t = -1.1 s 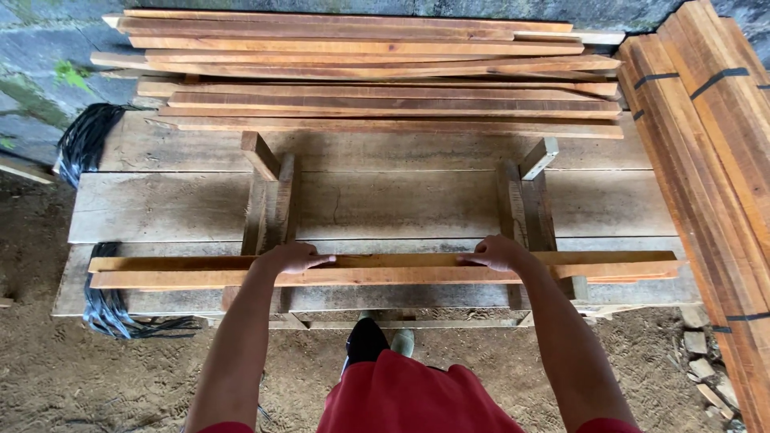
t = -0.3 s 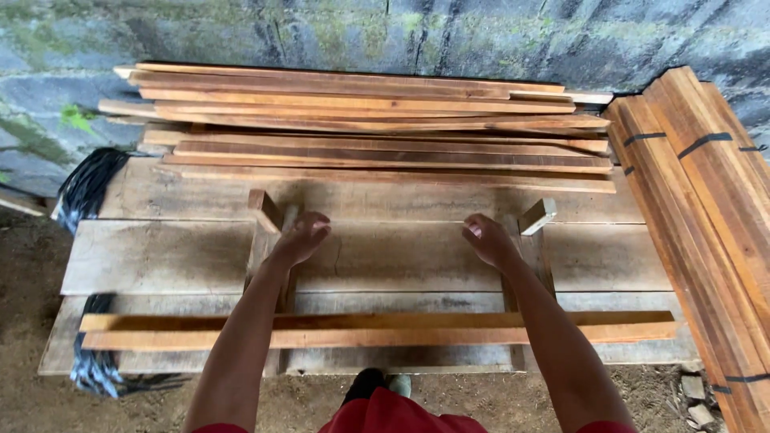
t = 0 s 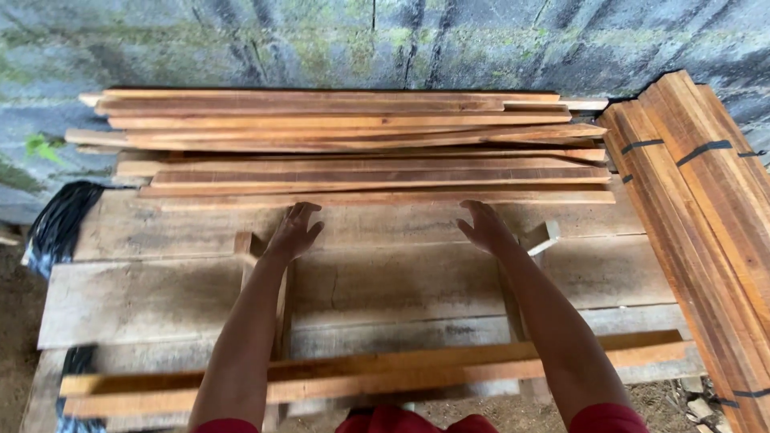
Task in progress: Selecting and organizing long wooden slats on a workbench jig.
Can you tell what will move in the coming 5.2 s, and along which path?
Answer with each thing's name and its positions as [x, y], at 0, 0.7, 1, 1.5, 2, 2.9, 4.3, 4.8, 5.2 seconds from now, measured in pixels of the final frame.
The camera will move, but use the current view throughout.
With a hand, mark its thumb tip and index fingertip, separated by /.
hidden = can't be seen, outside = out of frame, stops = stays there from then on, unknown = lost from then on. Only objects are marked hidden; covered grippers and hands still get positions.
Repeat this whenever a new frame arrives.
long dark reddish-brown wooden slat: [384, 178] [384, 178] [377, 180] [379, 188] [382, 190] [420, 275] [396, 365] [390, 357] [397, 365]
left hand: [319, 225]/[320, 210] [318, 202]/[317, 185] [327, 199]/[320, 180] [322, 206]/[319, 185] [310, 207]/[311, 183] [334, 293]/[315, 262] [325, 366]/[314, 352] [323, 362]/[301, 349] [318, 366]/[311, 346]
right hand: [460, 222]/[462, 206] [449, 192]/[448, 175] [441, 195]/[450, 178] [437, 201]/[445, 181] [451, 203]/[453, 183] [486, 268]/[494, 251] [478, 355]/[480, 338] [488, 347]/[495, 329] [488, 356]/[490, 335]

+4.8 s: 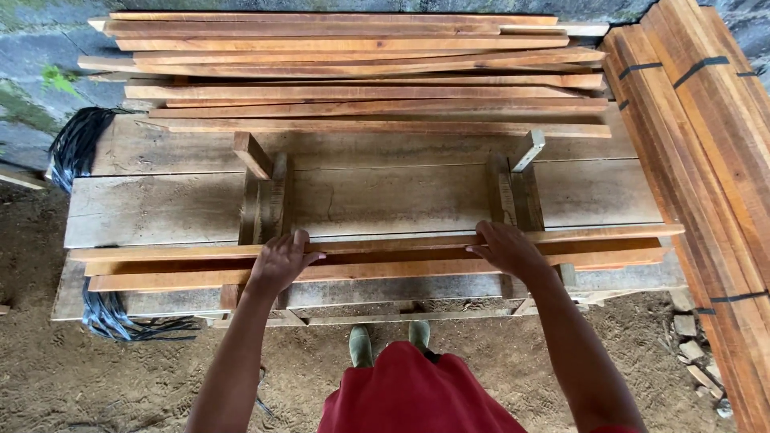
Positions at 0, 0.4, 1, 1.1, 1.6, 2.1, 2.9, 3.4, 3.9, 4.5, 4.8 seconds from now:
left hand: [319, 256]/[299, 245] [314, 263]/[308, 247] [313, 265]/[300, 247] [320, 274]/[302, 248] [361, 280]/[357, 248] [279, 294]/[281, 253] [285, 293]/[284, 253] [305, 287]/[299, 253] [348, 247]/[346, 250] [347, 248]/[347, 246] [346, 213]/[343, 217]
right hand: [474, 250]/[482, 236] [473, 257]/[476, 239] [474, 264]/[484, 239] [471, 271]/[485, 241] [428, 278]/[427, 244] [496, 280]/[495, 249] [495, 278]/[492, 247] [449, 280]/[458, 244] [407, 241]/[421, 250] [392, 241]/[422, 250] [407, 200]/[418, 200]

